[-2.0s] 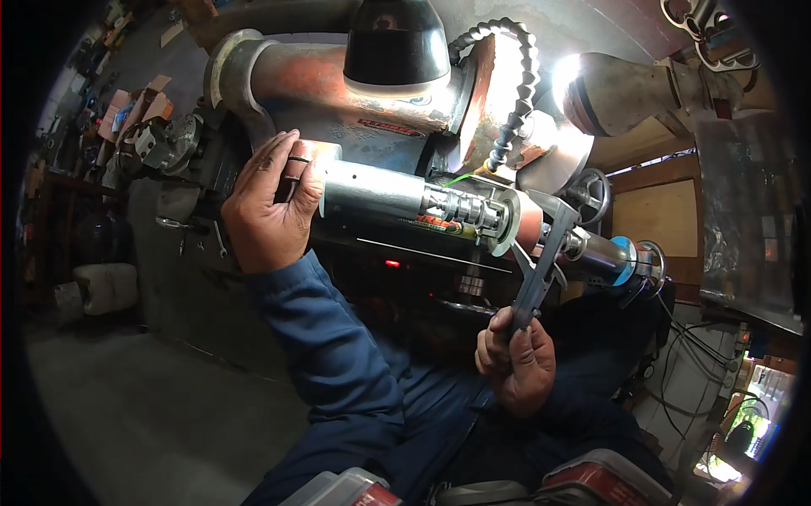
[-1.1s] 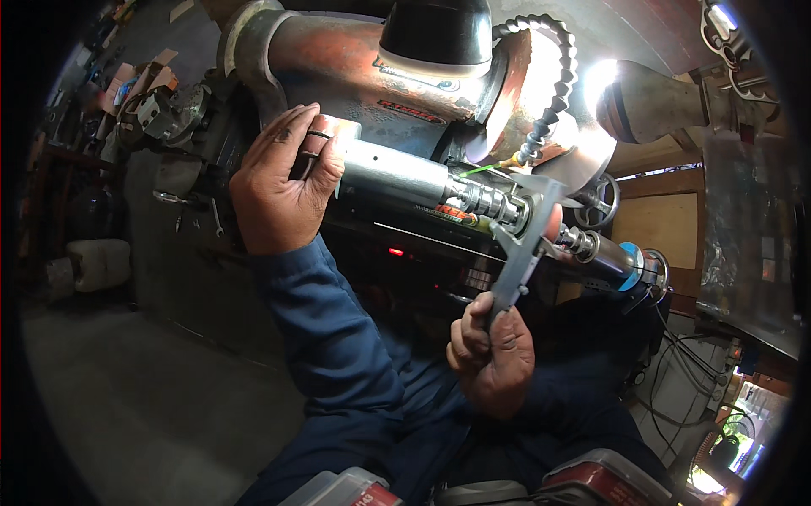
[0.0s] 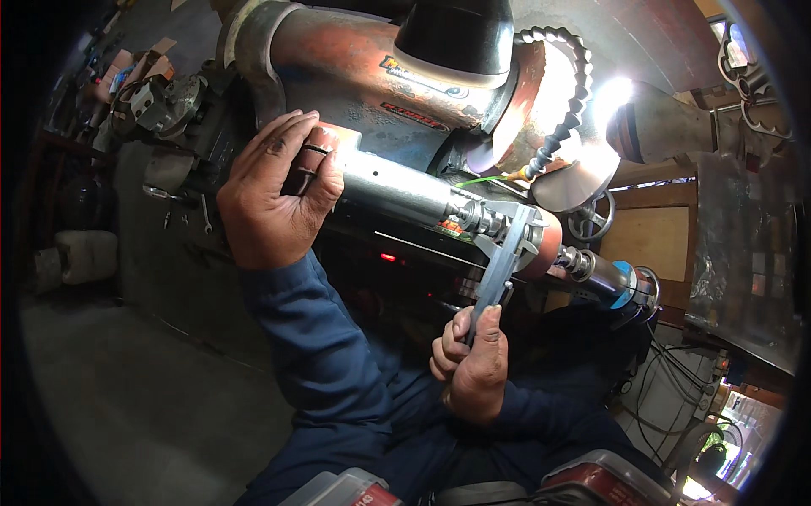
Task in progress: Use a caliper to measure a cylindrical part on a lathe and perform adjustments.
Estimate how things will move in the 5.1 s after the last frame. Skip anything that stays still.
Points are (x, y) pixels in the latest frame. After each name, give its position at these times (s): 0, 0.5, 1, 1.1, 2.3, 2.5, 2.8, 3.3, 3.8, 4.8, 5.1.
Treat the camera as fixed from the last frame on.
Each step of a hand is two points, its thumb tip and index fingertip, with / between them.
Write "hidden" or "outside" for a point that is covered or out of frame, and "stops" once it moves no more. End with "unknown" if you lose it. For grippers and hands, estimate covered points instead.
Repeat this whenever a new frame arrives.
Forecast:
steel vernier caliper: (502, 266) (509, 265) (506, 267) (507, 267) (507, 267) (509, 266) (505, 268) (676, 311) (628, 345) hidden hidden
rocking spindle assembly with camshaft and red collar: (542, 243) (546, 240) (547, 241) (547, 242) (544, 241) (546, 240) (545, 243) (479, 226) (368, 193) (446, 185) (456, 183)
left hand: (336, 150)/(317, 115) (338, 150)/(314, 116) (336, 152)/(312, 117) (337, 151)/(313, 116) (335, 148)/(313, 117) (337, 148)/(312, 115) (334, 152)/(310, 118) (291, 134)/(284, 112) (245, 109)/(249, 104) (318, 80)/(302, 84) (317, 77)/(304, 83)
right hand: (504, 304)/(460, 331) (514, 303)/(471, 334) (511, 305)/(468, 335) (511, 305)/(468, 335) (512, 304)/(469, 335) (512, 303)/(471, 335) (515, 312)/(469, 340) (657, 329)/(650, 320) (623, 354)/(629, 354) (613, 338)/(621, 337) (599, 314)/(593, 309)

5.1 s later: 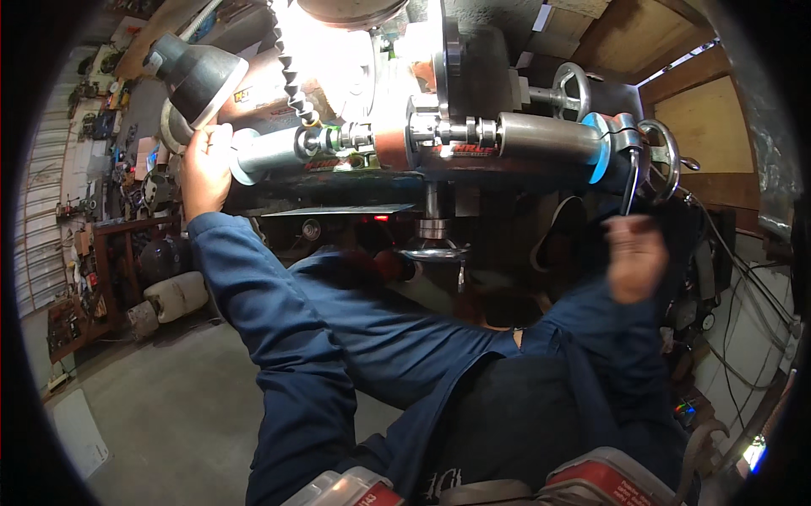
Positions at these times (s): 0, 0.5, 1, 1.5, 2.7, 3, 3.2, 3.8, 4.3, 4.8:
rocking spindle assembly with camshaft and red collar: (394, 133) (394, 134) (394, 133) (397, 135) (418, 142) (420, 131) (405, 132) (375, 132) (391, 135) (416, 138)
left hand: (220, 130)/(223, 134) (224, 128)/(226, 132) (222, 129)/(222, 133) (222, 129)/(224, 133) (238, 131)/(227, 122) (239, 128)/(225, 110) (239, 126)/(224, 113) (236, 132)/(227, 123) (221, 136)/(214, 129) (231, 149)/(221, 144)
right hand: (620, 231)/(617, 225) (461, 263)/(431, 220) (427, 263)/(425, 229) (419, 259)/(423, 237) (665, 179)/(684, 154) (673, 173)/(685, 145) (676, 139)/(675, 122) (643, 135)/(638, 136) (674, 161)/(673, 146) (651, 129)/(647, 122)

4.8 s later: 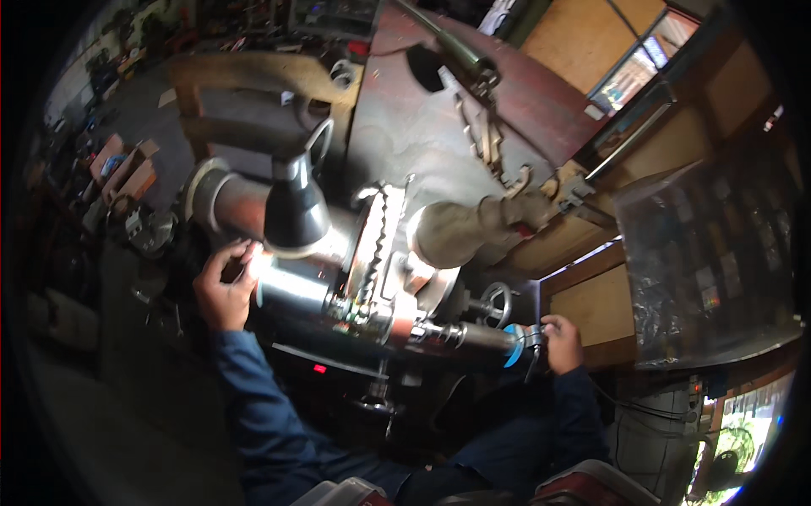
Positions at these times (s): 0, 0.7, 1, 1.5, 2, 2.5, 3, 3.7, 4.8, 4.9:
rocking spindle assembly with camshaft and red collar: (402, 321) (394, 319) (382, 318) (365, 316) (358, 317) (353, 316) (346, 318) (339, 321) stops
left hand: (252, 257)/(245, 246) (249, 250)/(241, 242) (243, 249)/(236, 241) (236, 246)/(228, 239) (233, 247)/(226, 242) (234, 245)/(227, 240) (230, 246)/(226, 242) (226, 246)/(222, 240) stops
right hand: (550, 327)/(547, 322) (558, 331)/(555, 320) (547, 321)/(542, 316) (554, 355)/(559, 338) (555, 325)/(548, 319) (556, 353)/(558, 338) (562, 348)/(562, 332) (563, 351)/(562, 336) (553, 325)/(547, 320) (555, 331)/(549, 323)

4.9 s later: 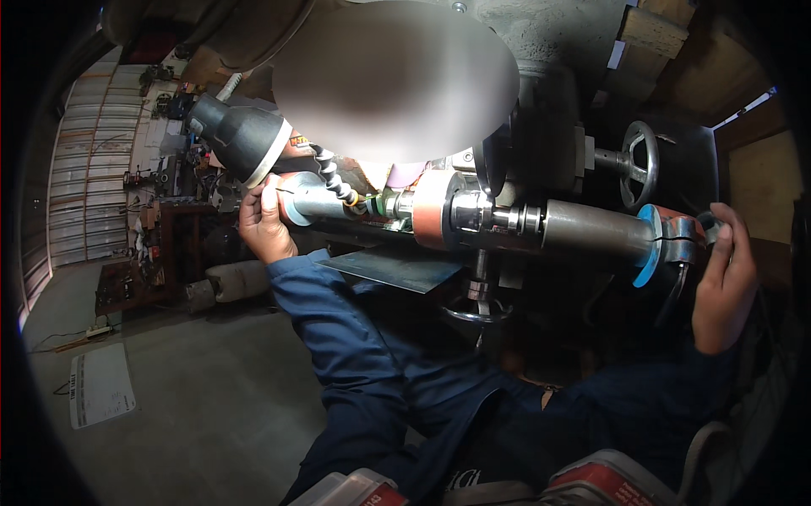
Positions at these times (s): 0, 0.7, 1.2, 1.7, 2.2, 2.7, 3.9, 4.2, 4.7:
rocking spindle assembly with camshaft and red collar: (433, 210) (437, 207) (438, 211) (439, 213) (458, 203) (481, 200) (442, 210) (451, 205) (430, 213)
chrome spindle handwheel: (710, 247) (719, 256) (717, 249) (711, 248) (717, 245) (724, 248) (737, 235) (734, 245) (744, 243)
left hand: (272, 184)/(269, 183) (273, 183)/(271, 181) (271, 186)/(270, 185) (272, 187)/(270, 186) (277, 182)/(274, 178) (286, 178)/(279, 174) (289, 172)/(285, 169) stops
right hand: (725, 227)/(718, 208) (712, 293)/(740, 270) (726, 227)/(720, 202) (723, 236)/(717, 214) (724, 216)/(711, 207) (715, 204)/(706, 210) (740, 214)/(735, 200) (745, 246)/(750, 215) (734, 197)/(726, 202)

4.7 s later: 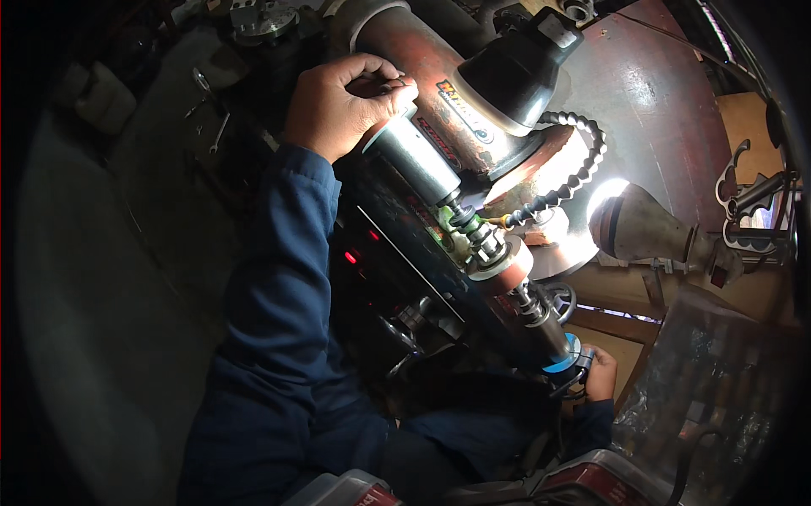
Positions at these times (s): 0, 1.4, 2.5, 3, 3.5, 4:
rocking spindle assembly with camshaft and red collar: (504, 266) (499, 265) (502, 265) (502, 265) (476, 257) (447, 245)
chrome spindle handwheel: (582, 374) (581, 377) (580, 377) (578, 380) (566, 376) (558, 374)
left hand: (409, 90)/(397, 81) (411, 91)/(396, 81) (402, 89)/(392, 79) (393, 90)/(387, 76) (383, 83)/(376, 71) (364, 78)/(357, 64)
right hand: (589, 350)/(581, 349) (579, 335)/(571, 338) (598, 362)/(594, 355) (580, 394)/(596, 383) (549, 401)/(564, 393) (538, 395)/(551, 387)

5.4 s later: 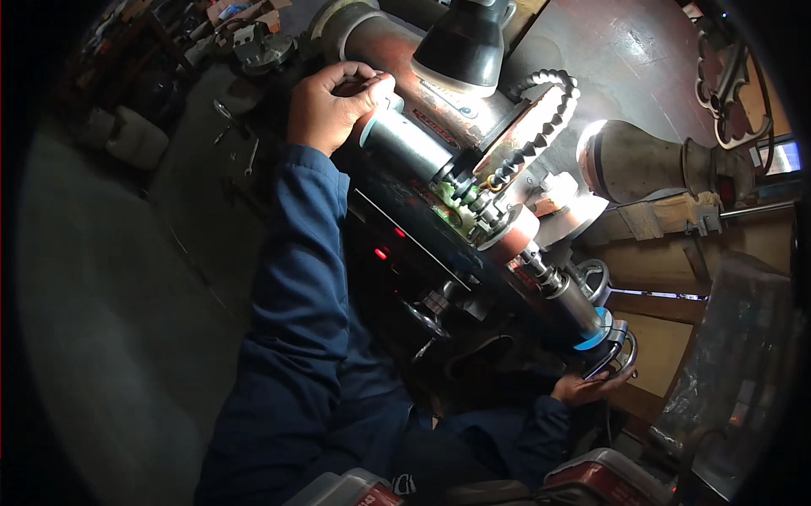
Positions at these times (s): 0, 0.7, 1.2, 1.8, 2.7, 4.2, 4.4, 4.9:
rocking spindle assembly with camshaft and red collar: (509, 235) (517, 237) (519, 238) (456, 234) (391, 258) (385, 249) stops
chrome spindle handwheel: (617, 355) (614, 351) (615, 362) (632, 390) stops
chrome feed handwheel with dial: (424, 318) (424, 318) (424, 318) (424, 318) (424, 318) (395, 303) (377, 302) (386, 303)
left hand: (382, 86)/(376, 76) (391, 83)/(382, 80) (391, 87)/(386, 79) (361, 96)/(350, 94) (286, 144)/(276, 131) (387, 299)/(389, 284) (397, 330)/(392, 320) (407, 321)/(414, 305)
right hand: (608, 372)/(632, 365) (625, 324)/(615, 327) (610, 325)/(606, 336) (663, 318)/(657, 305) (568, 299)/(564, 296) (585, 287)/(585, 280) (584, 280)/(581, 273) (593, 285)/(590, 297)

